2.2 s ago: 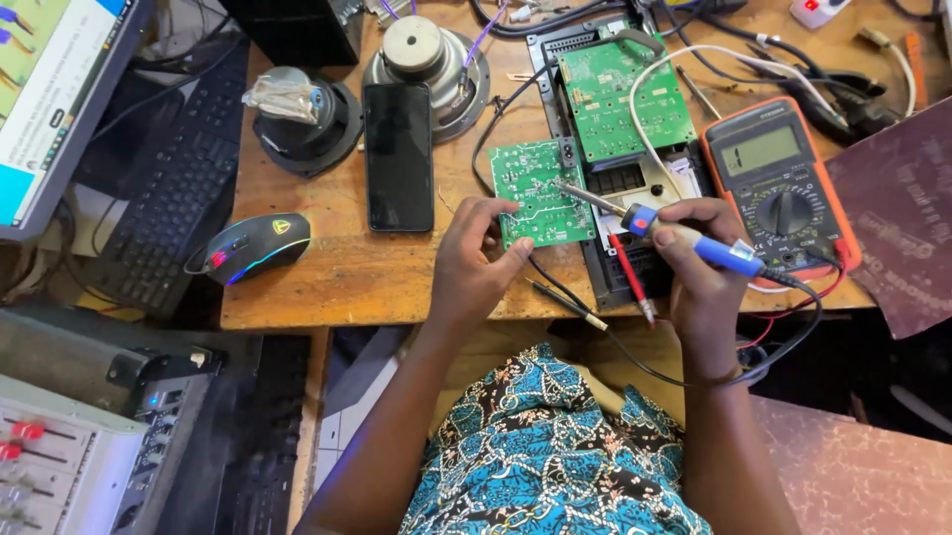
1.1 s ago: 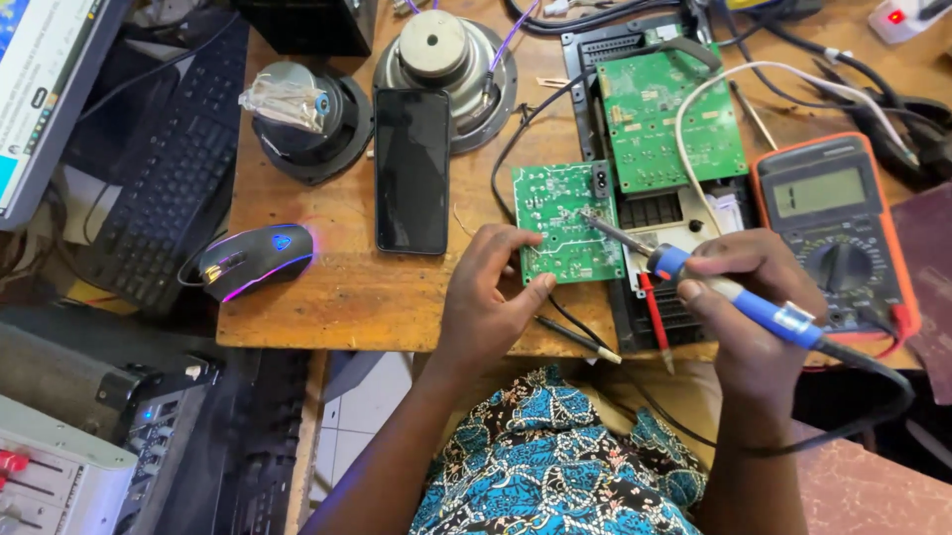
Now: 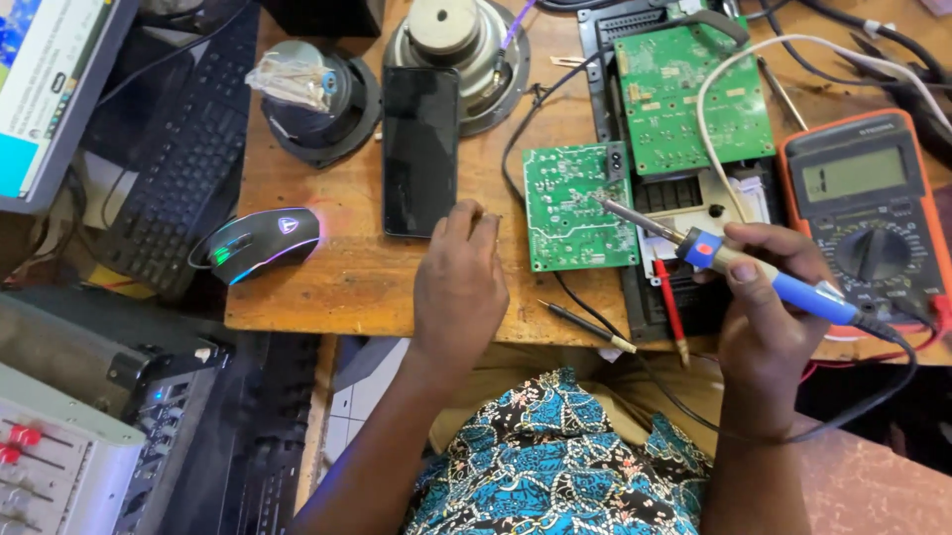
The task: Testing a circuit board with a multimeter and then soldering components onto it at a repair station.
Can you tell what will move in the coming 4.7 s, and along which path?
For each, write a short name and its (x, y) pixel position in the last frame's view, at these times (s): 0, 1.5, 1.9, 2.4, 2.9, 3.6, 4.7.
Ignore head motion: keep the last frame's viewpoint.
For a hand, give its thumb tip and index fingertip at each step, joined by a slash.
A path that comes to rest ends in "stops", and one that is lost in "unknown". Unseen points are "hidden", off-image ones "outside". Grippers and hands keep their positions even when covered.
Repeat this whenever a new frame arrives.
blue soldering iron: (729, 262) (744, 262) (737, 257) (734, 254) (732, 257) (756, 262) (725, 270)
thin piece of solder wire: hidden hidden (660, 302) (685, 299) (689, 292) hidden (586, 214)
left hand: (486, 249)/(495, 219) (493, 241)/(503, 207) (636, 320)/(648, 317) (667, 308)/(677, 309) (685, 302)/(683, 295) (566, 228)/(571, 235) (569, 220)/(569, 229)
right hand: (740, 261)/(735, 236) (755, 263)/(752, 240) (734, 291)/(732, 259) (694, 301)/(733, 263) (696, 303)/(737, 268) (775, 281)/(757, 269) (738, 274)/(722, 255)

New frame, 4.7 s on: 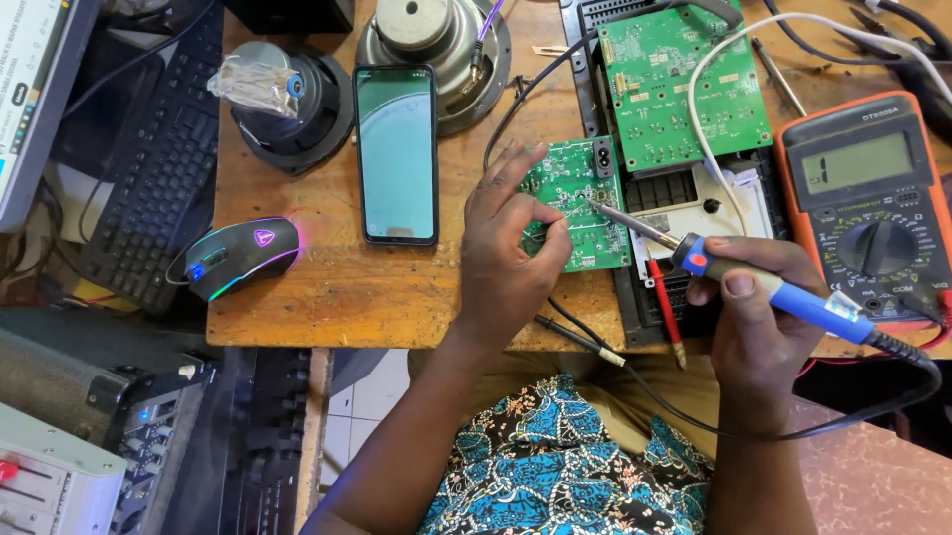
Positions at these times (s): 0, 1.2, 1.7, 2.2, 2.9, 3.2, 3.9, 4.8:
blue soldering iron: (723, 269) (701, 284) (694, 293) (697, 291) (724, 279) (716, 279) (714, 280) (711, 270)
right hand: (737, 274)/(720, 252) (699, 292)/(689, 279) (683, 291)/(676, 295) (686, 294)/(677, 293) (732, 286)/(724, 265) (721, 285)/(713, 266) (723, 285)/(712, 266) (720, 278)/(710, 257)

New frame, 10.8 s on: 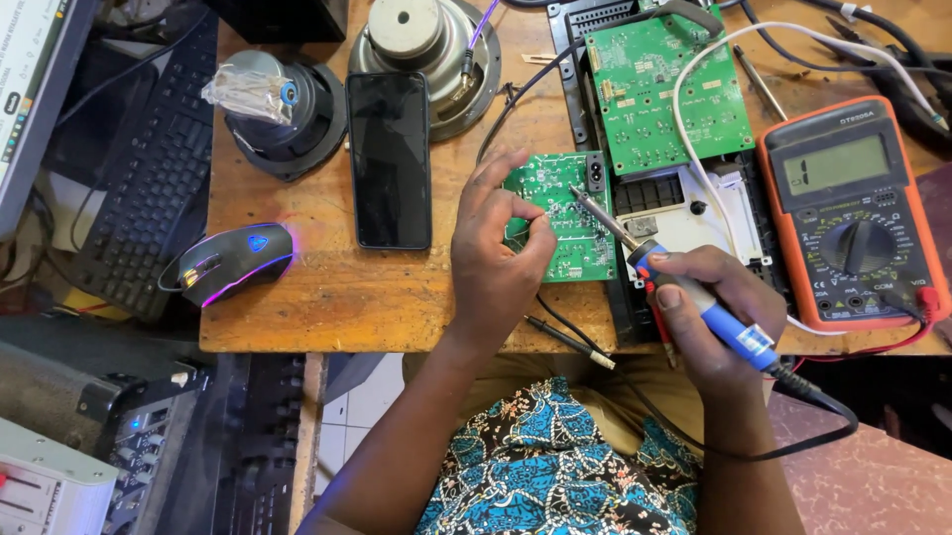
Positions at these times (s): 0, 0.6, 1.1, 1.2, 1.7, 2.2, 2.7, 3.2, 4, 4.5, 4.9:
left hand: (538, 219)/(540, 231) (532, 221)/(532, 235) (529, 220)/(526, 235) stops
right hand: (665, 287)/(659, 266) (687, 289)/(682, 264) (666, 291)/(656, 262) (666, 288)/(656, 262) (671, 286)/(659, 257) (674, 287)/(658, 257) (683, 278)/(662, 250) (679, 280)/(662, 251) (679, 267)/(662, 248) (674, 281)/(662, 264) (678, 275)/(659, 256)

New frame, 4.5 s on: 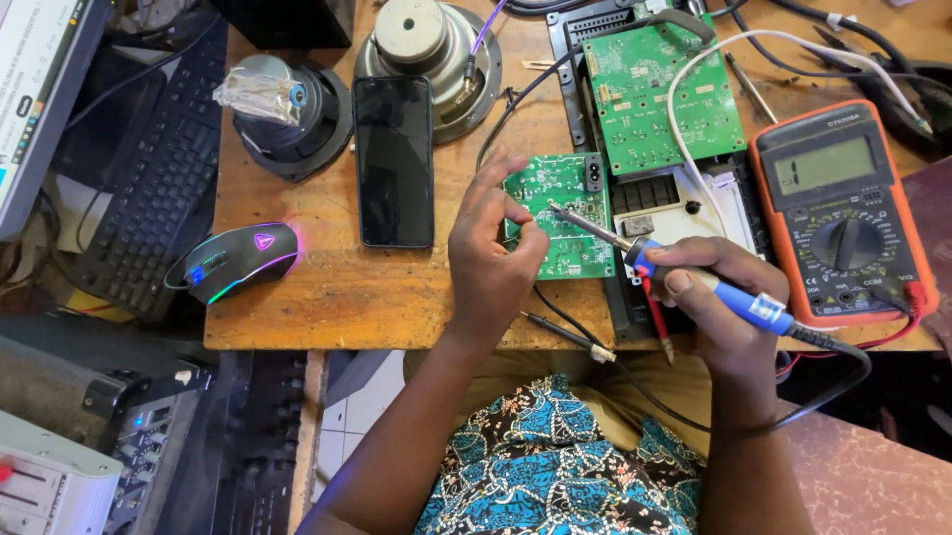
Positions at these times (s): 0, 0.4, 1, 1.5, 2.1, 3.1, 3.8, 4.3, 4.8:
blue soldering iron: (668, 269) (668, 268) (669, 269) (690, 261) (690, 287) (665, 287) (662, 288) (685, 284) (680, 288)
thin piece of solder wire: (541, 213) (540, 212) (542, 213) (539, 213) (525, 224) (537, 225) stops
right hand: (670, 277)/(658, 261) (674, 271)/(655, 253) (672, 271)/(656, 254) (704, 269)/(682, 241) (700, 290)/(695, 272) (676, 291)/(668, 276) (670, 298)/(664, 278) (694, 291)/(689, 274) (689, 291)/(683, 274)

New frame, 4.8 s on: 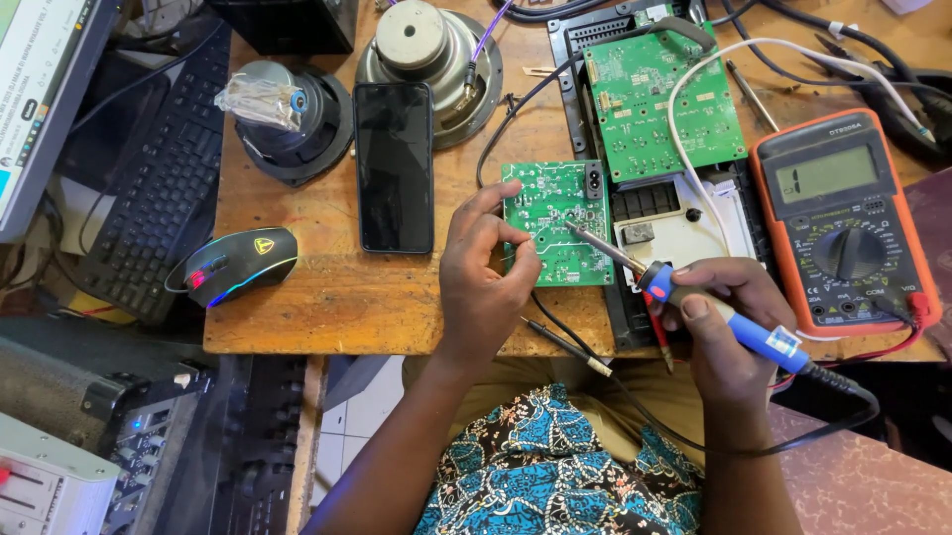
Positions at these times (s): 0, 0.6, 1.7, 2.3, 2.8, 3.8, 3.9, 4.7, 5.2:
blue soldering iron: (683, 296) (678, 296) (689, 292) (682, 286) (683, 286) (708, 290) stops
right hand: (691, 299)/(686, 282) (686, 301)/(682, 284) (699, 297)/(692, 280) (690, 292)/(689, 276) (690, 293)/(689, 277) (723, 290)/(715, 273) (720, 289)/(715, 273) stops

